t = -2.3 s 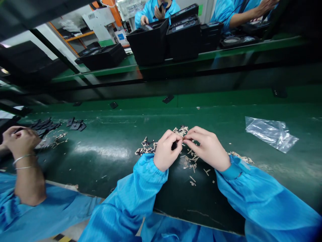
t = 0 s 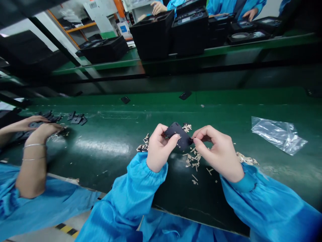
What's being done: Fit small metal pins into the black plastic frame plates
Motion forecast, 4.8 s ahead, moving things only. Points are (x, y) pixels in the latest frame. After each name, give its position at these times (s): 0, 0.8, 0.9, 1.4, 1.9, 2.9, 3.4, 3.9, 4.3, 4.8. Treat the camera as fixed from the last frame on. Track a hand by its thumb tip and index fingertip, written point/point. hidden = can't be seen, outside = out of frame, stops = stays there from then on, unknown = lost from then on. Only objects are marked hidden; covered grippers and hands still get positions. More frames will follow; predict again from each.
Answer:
black plastic frame plate: (179, 136) (180, 139) (180, 140) (179, 139) (178, 139) (178, 141) (178, 144) (179, 145) (180, 143) (181, 141)
small copper-colored pin: (192, 139) (191, 143) (191, 143) (190, 143) (191, 143) (191, 147) hidden hidden hidden hidden
left hand: (177, 134)/(171, 136) (179, 140)/(172, 143) (179, 140)/(172, 143) (179, 139)/(172, 142) (178, 138)/(170, 142) (176, 142)/(173, 139) (175, 142)/(174, 139) (178, 140)/(172, 138) (184, 139)/(178, 135) (184, 136)/(180, 135)
right hand: (196, 139)/(198, 143) (192, 142)/(193, 146) (191, 141)/(193, 146) (193, 143)/(195, 146) (193, 143)/(195, 146) (194, 148)/(197, 152) (194, 154)/(196, 157) (190, 153)/(193, 157) (186, 154)/(192, 158) (188, 150)/(194, 156)

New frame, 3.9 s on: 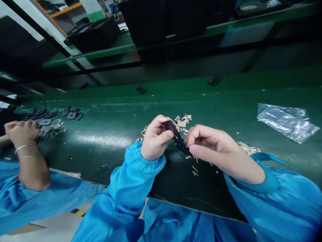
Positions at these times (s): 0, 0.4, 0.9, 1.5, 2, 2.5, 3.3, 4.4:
black plastic frame plate: (177, 137) (178, 135) (179, 133) (184, 131) (218, 119) (216, 115) (210, 112) (224, 67)
left hand: (175, 132)/(170, 131) (182, 131)/(175, 127) (182, 127)/(178, 127) (186, 125)/(185, 126) (211, 109)/(207, 114) (211, 105)/(203, 107) (206, 110)/(196, 108) (181, 107)/(180, 105)
right hand: (188, 146)/(193, 151) (184, 148)/(192, 151) (187, 143)/(193, 149) (193, 137)/(198, 143) (228, 133)/(233, 131) (212, 152)/(223, 132) (227, 124)/(237, 142) (205, 119)/(209, 124)

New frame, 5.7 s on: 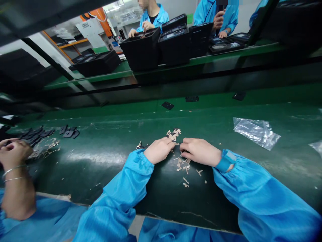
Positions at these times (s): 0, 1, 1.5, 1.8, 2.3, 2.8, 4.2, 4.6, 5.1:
black plastic frame plate: (168, 105) (168, 105) (168, 105) (168, 105) (168, 105) (168, 105) (184, 99) (188, 123) (189, 126)
small copper-colored pin: hidden (190, 129) (189, 129) (189, 127) (190, 130) (185, 127) (205, 118) (206, 125) (204, 128)
left hand: (171, 148)/(173, 151) (191, 130)/(188, 132) (189, 133)/(187, 134) (186, 133)/(186, 133) (188, 133)/(187, 135) (183, 128)/(181, 130) (187, 101)/(184, 99) (193, 125)/(184, 124) (192, 131)/(185, 129)
right hand: (183, 153)/(183, 153) (192, 131)/(191, 131) (193, 131)/(189, 134) (201, 127)/(198, 133) (194, 131)/(192, 133) (197, 128)/(199, 136) (211, 117)/(211, 122) (210, 125)/(213, 129) (208, 130)/(211, 135)

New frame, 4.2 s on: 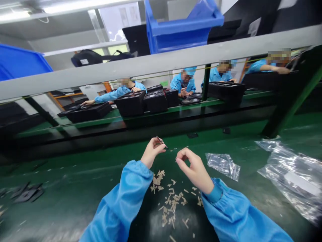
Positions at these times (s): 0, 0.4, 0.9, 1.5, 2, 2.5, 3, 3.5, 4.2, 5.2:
black plastic frame plate: (162, 143) (157, 167) (156, 169) (153, 169) (154, 169) (154, 169) (154, 169) (155, 170) (151, 174) hidden
small copper-colored pin: (176, 159) (176, 166) (175, 168) (173, 170) (174, 171) hidden hidden hidden hidden hidden
left hand: (165, 144)/(163, 142) (167, 167)/(161, 166) (166, 172)/(161, 171) (164, 173)/(159, 172) (165, 174)/(161, 171) (165, 173)/(160, 171) (164, 172)/(160, 171) (164, 173)/(161, 172) (160, 180)/(157, 175) unknown
right hand: (180, 158)/(180, 162) (179, 165)/(180, 168) (178, 169)/(180, 174) (175, 172)/(176, 176) (174, 169)/(176, 173) (174, 169)/(176, 173) (176, 171)/(177, 174) (177, 172)/(178, 175) (176, 181)/(177, 184) unknown

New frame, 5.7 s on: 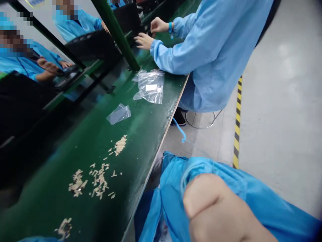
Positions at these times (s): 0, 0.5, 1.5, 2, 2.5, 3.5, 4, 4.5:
black plastic frame plate: hidden outside (13, 192) (15, 185) (25, 182) (26, 147) (44, 139) (58, 133)

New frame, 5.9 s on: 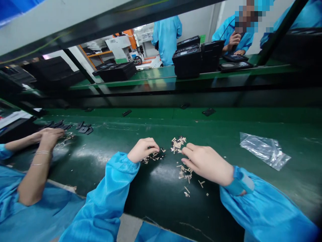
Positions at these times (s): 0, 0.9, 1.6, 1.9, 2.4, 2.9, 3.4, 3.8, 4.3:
right hand: (183, 158)/(186, 158) (174, 152)/(176, 151) (197, 137)/(189, 130) (193, 142)/(186, 132) (198, 140)/(193, 138) (199, 139)/(195, 142) (199, 139)/(195, 143) (200, 137)/(203, 146) (194, 139)/(191, 141)

